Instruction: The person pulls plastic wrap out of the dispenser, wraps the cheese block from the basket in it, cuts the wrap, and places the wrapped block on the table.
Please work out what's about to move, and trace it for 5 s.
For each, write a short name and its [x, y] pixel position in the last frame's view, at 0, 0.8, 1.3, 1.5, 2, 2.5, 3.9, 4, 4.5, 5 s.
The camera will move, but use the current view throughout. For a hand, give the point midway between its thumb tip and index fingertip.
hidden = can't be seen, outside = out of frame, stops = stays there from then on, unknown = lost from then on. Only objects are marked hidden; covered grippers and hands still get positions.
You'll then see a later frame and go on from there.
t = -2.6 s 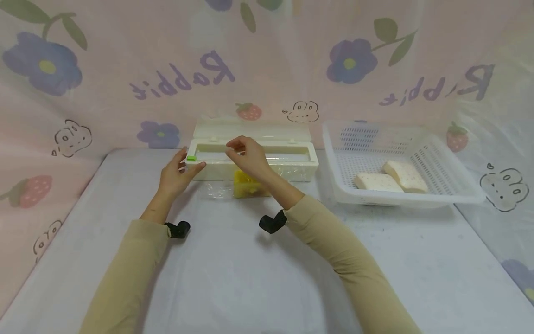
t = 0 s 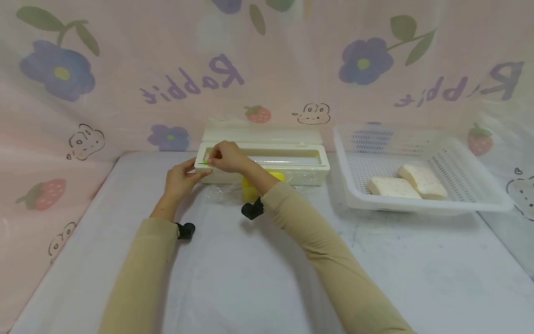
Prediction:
green cutter slider: [206, 162] [223, 161] [240, 163] [246, 163] [259, 163] [266, 164] [296, 164] [297, 164] [310, 165] [316, 165]
right hand: [211, 162] [228, 163] [244, 163] [251, 163] [263, 163] [270, 163] [302, 164] [302, 165] [317, 165] [325, 165]

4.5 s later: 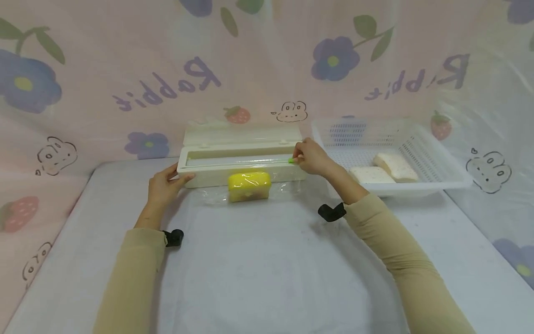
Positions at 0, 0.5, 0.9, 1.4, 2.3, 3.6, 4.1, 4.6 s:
yellow cheese block: [249, 186] [249, 186] [249, 186] [249, 186] [248, 185] [252, 185] [252, 197] [257, 209]
green cutter slider: [292, 161] [298, 160] [304, 160] stops
clear plastic wrap sheet: [245, 188] [245, 188] [245, 188] [245, 188] [242, 189] [251, 188] [257, 208] [261, 220]
left hand: [187, 167] [186, 167] [187, 167] [187, 167] [214, 202] [240, 202] [235, 194] [239, 200]
right hand: [299, 160] [306, 159] [312, 159] [280, 168] [249, 177] [255, 185] [264, 191] [269, 202]

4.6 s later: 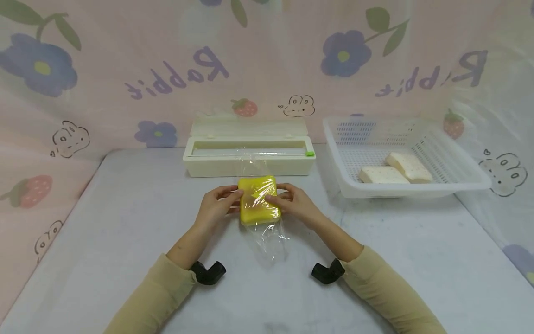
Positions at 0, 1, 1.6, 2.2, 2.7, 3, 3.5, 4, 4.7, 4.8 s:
yellow cheese block: [259, 200] [260, 215] stops
clear plastic wrap sheet: [262, 211] [262, 225] [263, 227] [262, 229] stops
left hand: [242, 190] [243, 204] [243, 199] [251, 192] [253, 194] [252, 192] [253, 194] [254, 187] [252, 208] [252, 210]
right hand: [272, 194] [272, 210] [272, 198] [265, 191] [265, 192] [264, 191] [264, 191] [268, 185] [273, 196] [272, 197]

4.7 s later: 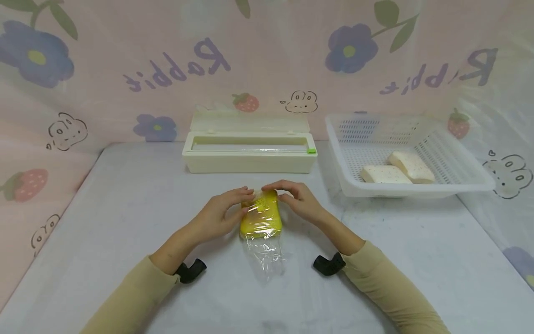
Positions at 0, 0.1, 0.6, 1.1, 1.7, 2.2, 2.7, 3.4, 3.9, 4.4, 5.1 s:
clear plastic wrap sheet: [262, 230] [262, 230] [262, 230] [263, 231] [261, 230] [262, 230] [262, 229] [261, 217] [262, 219] [260, 215] [259, 215]
left hand: [252, 206] [252, 207] [252, 210] [256, 211] [253, 209] [247, 225] [250, 228] [252, 225] [251, 223] stops
right hand: [273, 194] [273, 195] [271, 206] [273, 209] [276, 213] [274, 229] [268, 231] [269, 228] [268, 226] [275, 225] [272, 219]

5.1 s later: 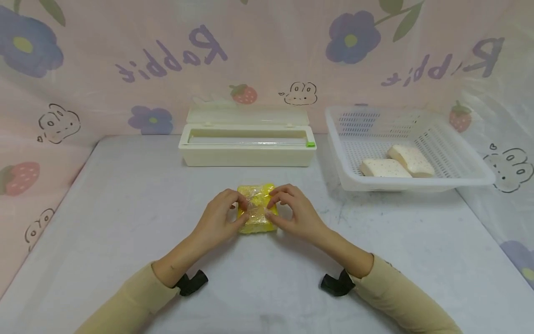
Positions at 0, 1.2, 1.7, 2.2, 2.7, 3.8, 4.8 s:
yellow cheese block: [257, 209] [258, 208] [258, 206] [255, 204] [243, 202] [197, 203] [117, 199]
clear plastic wrap sheet: [257, 210] [258, 208] [258, 206] [255, 204] [243, 202] [197, 203] [117, 199]
left hand: [249, 214] [269, 228] [269, 224] [261, 222] [237, 195] [181, 187] [93, 185]
right hand: [270, 214] [281, 191] [270, 192] [269, 195] [262, 188] [217, 192] [143, 196]

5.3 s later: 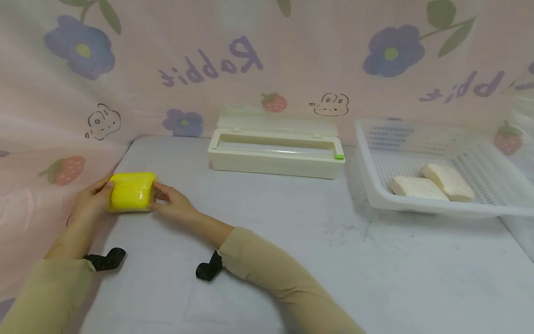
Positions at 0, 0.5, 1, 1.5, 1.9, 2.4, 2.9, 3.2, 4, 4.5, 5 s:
left hand: [105, 177] [102, 176] [116, 168] [167, 157] [193, 153] [217, 148] [227, 148] [229, 146] [228, 147] [226, 144] [223, 138]
right hand: [151, 195] [157, 200] [184, 196] [230, 185] [263, 178] [294, 165] [320, 155] [322, 153] [321, 156] [321, 152] [324, 144]

